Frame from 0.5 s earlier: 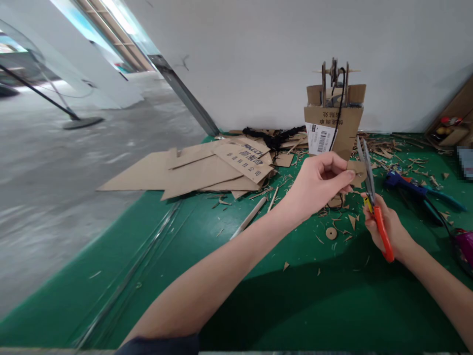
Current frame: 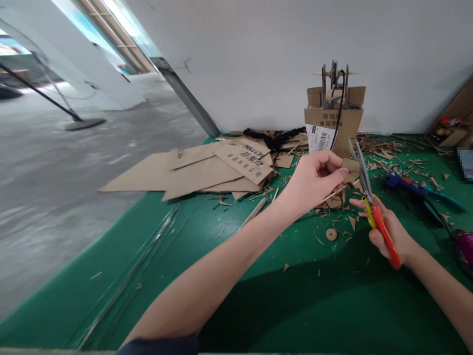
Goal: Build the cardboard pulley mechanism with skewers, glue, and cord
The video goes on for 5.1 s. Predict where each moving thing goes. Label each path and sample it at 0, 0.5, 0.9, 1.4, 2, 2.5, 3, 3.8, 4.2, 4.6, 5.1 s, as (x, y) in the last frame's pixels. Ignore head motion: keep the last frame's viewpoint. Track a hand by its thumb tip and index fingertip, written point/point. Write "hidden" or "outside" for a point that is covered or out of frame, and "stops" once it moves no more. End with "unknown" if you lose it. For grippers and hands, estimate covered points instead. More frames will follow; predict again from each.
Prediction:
scissors with red and yellow handles: (372, 206) (372, 207) (371, 205) (373, 202) (370, 206) (371, 206) (373, 203) (372, 205) (371, 205) (380, 201) (373, 206)
left hand: (351, 171)/(345, 175) (354, 174)/(346, 178) (357, 176)/(347, 179) (350, 167)/(346, 169) (350, 167)/(346, 171) (353, 170)/(347, 174) (348, 166)/(347, 160) (352, 171)/(347, 169) (353, 172)/(349, 171) (347, 168)/(349, 161) (349, 171)/(341, 165)
right hand: (367, 237)/(354, 196) (366, 238)/(358, 189) (361, 226)/(358, 196) (361, 225)/(360, 195) (365, 237)/(358, 189) (357, 224)/(358, 194) (361, 224)/(356, 194) (362, 231)/(357, 187) (357, 223)/(357, 191) (364, 215)/(362, 198) (359, 224)/(356, 193)

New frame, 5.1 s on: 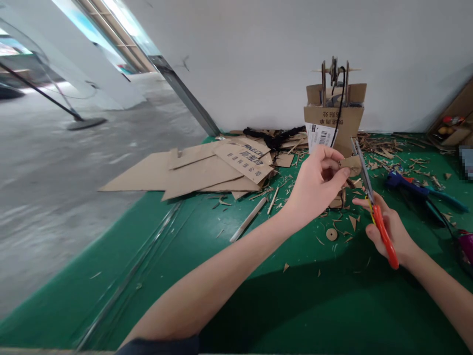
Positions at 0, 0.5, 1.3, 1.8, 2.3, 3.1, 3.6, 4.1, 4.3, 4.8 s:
left hand: (349, 170)/(341, 164) (345, 168)/(342, 159) (350, 171)/(350, 162) (346, 168)/(347, 158) (345, 170)/(351, 159) (349, 170)/(349, 164) (345, 166)/(343, 160) (346, 166)/(341, 157) (349, 170)/(346, 161) (352, 171)/(345, 164)
right hand: (359, 224)/(357, 192) (364, 211)/(363, 203) (362, 214)/(361, 196) (360, 218)/(358, 198) (359, 218)/(359, 198) (361, 213)/(362, 202) (361, 217)/(362, 197) (360, 219)/(359, 197) (361, 217)/(359, 198) (364, 213)/(362, 208)

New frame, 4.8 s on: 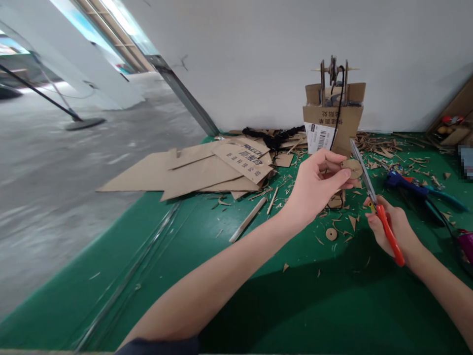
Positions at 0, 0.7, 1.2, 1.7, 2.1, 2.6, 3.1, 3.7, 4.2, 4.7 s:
right hand: (363, 213)/(361, 207) (366, 226)/(356, 214) (365, 231)/(357, 215) (362, 222)/(360, 210) (362, 227)/(358, 203) (361, 223)/(358, 200) (361, 221)/(357, 208) (363, 227)/(360, 219) stops

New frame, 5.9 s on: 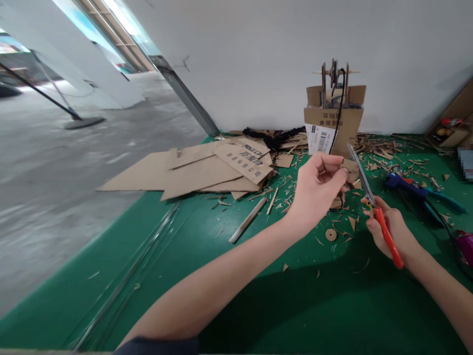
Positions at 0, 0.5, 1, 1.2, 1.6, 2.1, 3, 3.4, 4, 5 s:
scissors with red and yellow handles: (375, 207) (379, 202) (376, 205) (376, 205) (380, 207) (378, 207) (378, 209) (378, 208) (382, 201) (376, 207)
left hand: (349, 170)/(342, 166) (347, 169)/(344, 154) (353, 171)/(346, 166) (351, 170)/(343, 167) (355, 173)/(349, 168) (350, 164)/(342, 160) (358, 173)/(349, 171) (358, 175)/(349, 174) (356, 175)/(348, 174) (349, 167)/(349, 161)
right hand: (361, 218)/(357, 207) (364, 219)/(359, 214) (361, 224)/(356, 214) (361, 224)/(355, 210) (364, 213)/(366, 211) (363, 226)/(358, 195) (362, 215)/(363, 203) (365, 211)/(362, 202) (367, 204)/(367, 205) (359, 222)/(357, 198)

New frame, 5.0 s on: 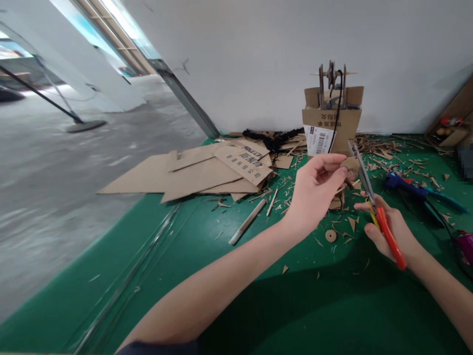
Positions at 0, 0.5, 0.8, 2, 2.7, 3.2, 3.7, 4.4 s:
scissors with red and yellow handles: (375, 207) (376, 208) (376, 208) (399, 198) stops
small rounded cardboard piece: (350, 169) (352, 171) (354, 172) (360, 182) (358, 180) (359, 183) (353, 176) (349, 170)
left hand: (348, 168)/(347, 162) (349, 170)/(347, 165) (351, 172)/(348, 167) (358, 182)/(356, 177) (357, 181)/(354, 177) (358, 183)/(357, 180) (351, 176)/(351, 170) (348, 171)/(346, 163)
right hand: (359, 223)/(356, 198) (359, 223)/(358, 199) (360, 216)/(358, 202) (406, 175)/(413, 179) (444, 145)/(468, 152) (445, 121)/(454, 121) (404, 202)/(399, 197) (395, 206)/(397, 191)

